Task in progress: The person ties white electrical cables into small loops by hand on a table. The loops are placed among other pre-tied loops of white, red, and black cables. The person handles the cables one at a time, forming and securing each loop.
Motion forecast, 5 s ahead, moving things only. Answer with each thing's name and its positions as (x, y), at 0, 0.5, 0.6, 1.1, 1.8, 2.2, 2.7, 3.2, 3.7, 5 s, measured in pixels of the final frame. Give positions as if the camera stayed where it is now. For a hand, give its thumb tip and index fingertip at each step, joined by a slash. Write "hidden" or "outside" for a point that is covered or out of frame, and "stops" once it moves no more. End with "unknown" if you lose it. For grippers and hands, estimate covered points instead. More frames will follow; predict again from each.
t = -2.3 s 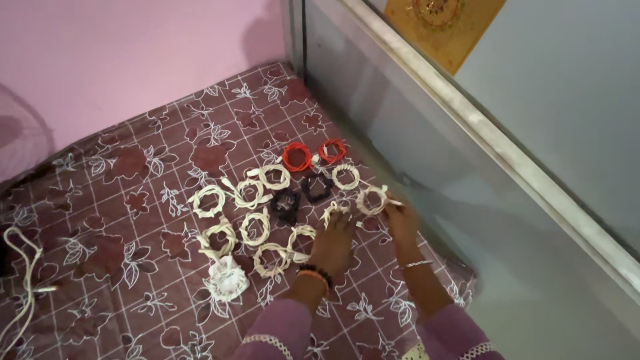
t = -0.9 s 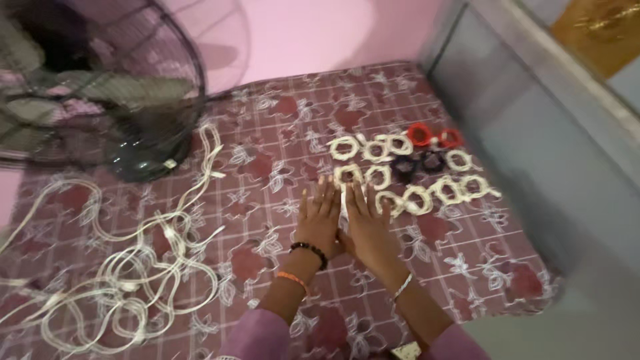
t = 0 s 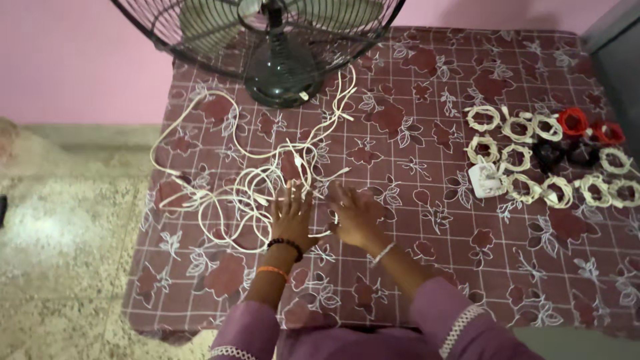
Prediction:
white cable: (280, 200) (300, 201) (309, 206) (351, 206) (396, 207) (391, 222) (393, 218) (354, 195) (314, 195) (333, 208)
left hand: (322, 243)/(310, 190) (305, 231)/(308, 222) (304, 228)/(305, 220) (349, 222)/(294, 173) (323, 216)/(320, 209) (271, 175)/(278, 165) (310, 195)/(330, 153) (321, 185)/(334, 183) (291, 182)/(295, 170) (317, 204)/(332, 199)
right hand: (330, 229)/(326, 205) (325, 210)/(322, 205) (341, 206)/(334, 206) (379, 188)/(368, 175) (447, 149)/(443, 136) (471, 144)/(466, 133) (419, 159)/(412, 147) (369, 174)/(364, 165) (337, 221)/(329, 203) (334, 178)/(328, 172)

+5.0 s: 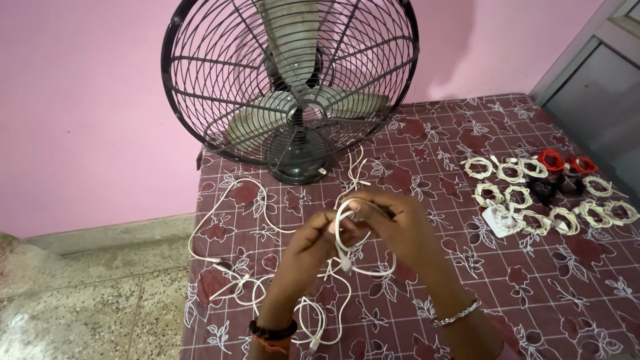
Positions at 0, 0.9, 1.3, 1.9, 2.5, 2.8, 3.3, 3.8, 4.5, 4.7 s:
white cable: (355, 235) (340, 223) (317, 219) (329, 226) (343, 207) (343, 212) (329, 208) (334, 224) (327, 224) (319, 228)
left hand: (337, 229)/(352, 226) (315, 218)/(335, 198) (298, 201)/(303, 179) (317, 207)/(329, 216) (330, 221)/(344, 202) (325, 220)/(339, 202) (308, 210)/(322, 209) (314, 211)/(329, 200) (321, 218)/(336, 197) (310, 214)/(322, 195)
right hand: (355, 206)/(348, 200) (365, 217)/(357, 220) (345, 251)/(340, 242) (354, 246)/(348, 240) (369, 180)/(367, 173) (371, 183)/(370, 179) (344, 236)/(337, 234) (354, 222)/(350, 199) (340, 236)/(330, 229) (332, 257)/(327, 238)

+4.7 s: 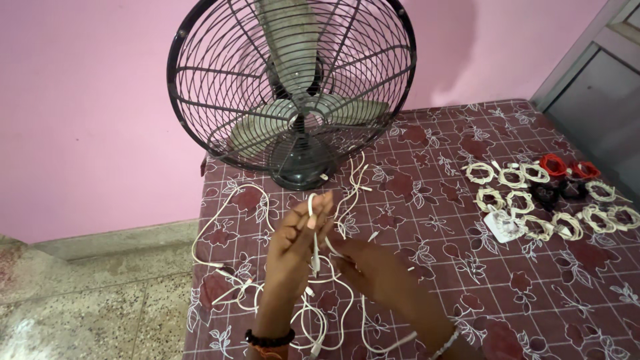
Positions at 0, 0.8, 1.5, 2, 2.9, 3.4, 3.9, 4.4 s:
white cable: (320, 232) (344, 228) (345, 228) (331, 230) (338, 229) (339, 226) (313, 218) (305, 226)
left hand: (312, 218)/(323, 199) (339, 240)/(351, 223) (333, 233)/(349, 239) (315, 222)/(336, 209) (331, 230)/(339, 228) (331, 234)/(350, 220) (298, 215)/(314, 197) (299, 215)/(313, 212)
right hand: (334, 260)/(328, 241) (349, 222)/(344, 217) (352, 221)/(347, 218) (352, 233)/(338, 223) (347, 233)/(347, 227) (358, 202)/(353, 194) (337, 231)/(336, 231) (326, 268)/(337, 268)

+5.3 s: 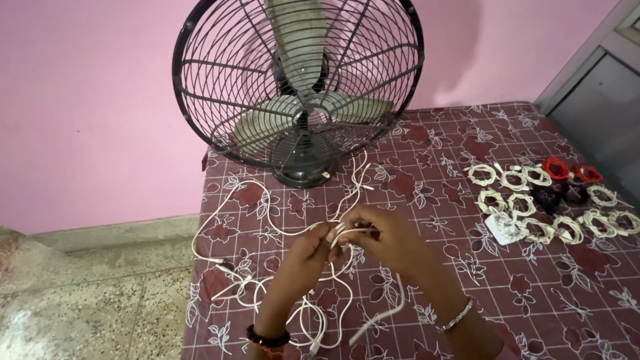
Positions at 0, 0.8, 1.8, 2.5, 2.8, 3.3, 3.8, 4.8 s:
white cable: (340, 236) (346, 220) (358, 228) (349, 222) (342, 224) (327, 218) (323, 218) (338, 227)
left hand: (333, 237)/(341, 243) (341, 231)/(353, 220) (346, 229)/(349, 223) (333, 220)/(341, 207) (330, 221)/(340, 205) (316, 219)/(322, 202) (303, 219)/(307, 196) (319, 214)/(333, 205)
right hand: (340, 238)/(344, 231) (359, 212)/(359, 207) (364, 206)/(354, 199) (361, 224)/(362, 199) (352, 228)/(354, 210) (339, 247)/(336, 242) (364, 221)/(354, 222) (350, 210)/(343, 203)

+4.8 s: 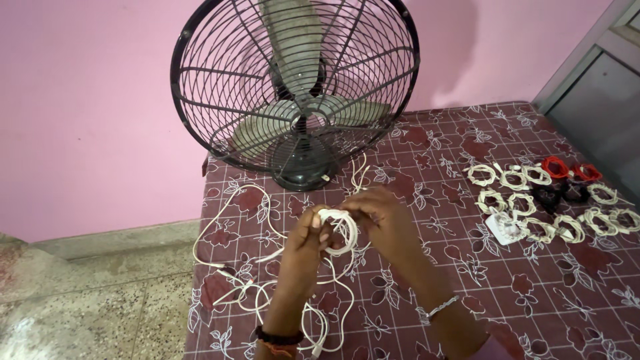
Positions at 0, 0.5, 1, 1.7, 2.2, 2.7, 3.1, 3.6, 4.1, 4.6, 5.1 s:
white cable: (337, 230) (327, 222) (337, 216) (334, 222) (322, 218) (324, 216) (315, 220) (340, 225) (340, 225) (355, 220) (351, 220)
left hand: (318, 217)/(332, 208) (306, 216)/(316, 204) (323, 222)/(325, 207) (319, 220)/(324, 216) (305, 221)/(303, 203) (303, 219)/(305, 202) (291, 217)/(297, 210) (317, 221)/(331, 217) (321, 223)/(333, 216) (339, 225)/(343, 210) (342, 225)/(345, 218)
right hand: (349, 212)/(342, 206) (350, 215)/(338, 213) (351, 219)/(356, 196) (341, 234)/(347, 210) (353, 227)/(347, 206) (375, 205)/(361, 216) (362, 215)/(356, 206) (359, 223)/(354, 214) (364, 217)/(350, 213) (369, 220)/(365, 219) (365, 220)/(366, 202)

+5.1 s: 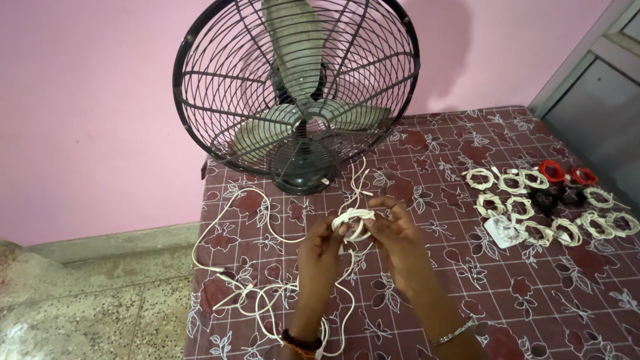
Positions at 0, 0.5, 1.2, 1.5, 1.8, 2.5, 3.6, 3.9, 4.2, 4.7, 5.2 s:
white cable: (353, 223) (355, 220) (344, 224) (344, 229) (346, 233) (350, 228) (324, 217) (314, 217) (322, 224) (349, 231) (335, 238)
left hand: (343, 228)/(346, 221) (347, 230)/(349, 220) (335, 227)/(337, 214) (334, 233)/(340, 216) (336, 233)/(342, 223) (336, 230)/(344, 219) (310, 220)/(312, 206) (304, 220)/(303, 198) (308, 224)/(311, 205) (337, 233)/(343, 221) (323, 237)/(329, 226)
right hand: (367, 223)/(368, 205) (369, 222)/(373, 209) (358, 232)/(357, 211) (360, 230)/(353, 213) (362, 229)/(353, 217) (366, 221)/(356, 230) (372, 213)/(364, 223) (366, 220)/(359, 215) (363, 224)/(357, 215) (365, 225)/(359, 216) (347, 249)/(346, 234)

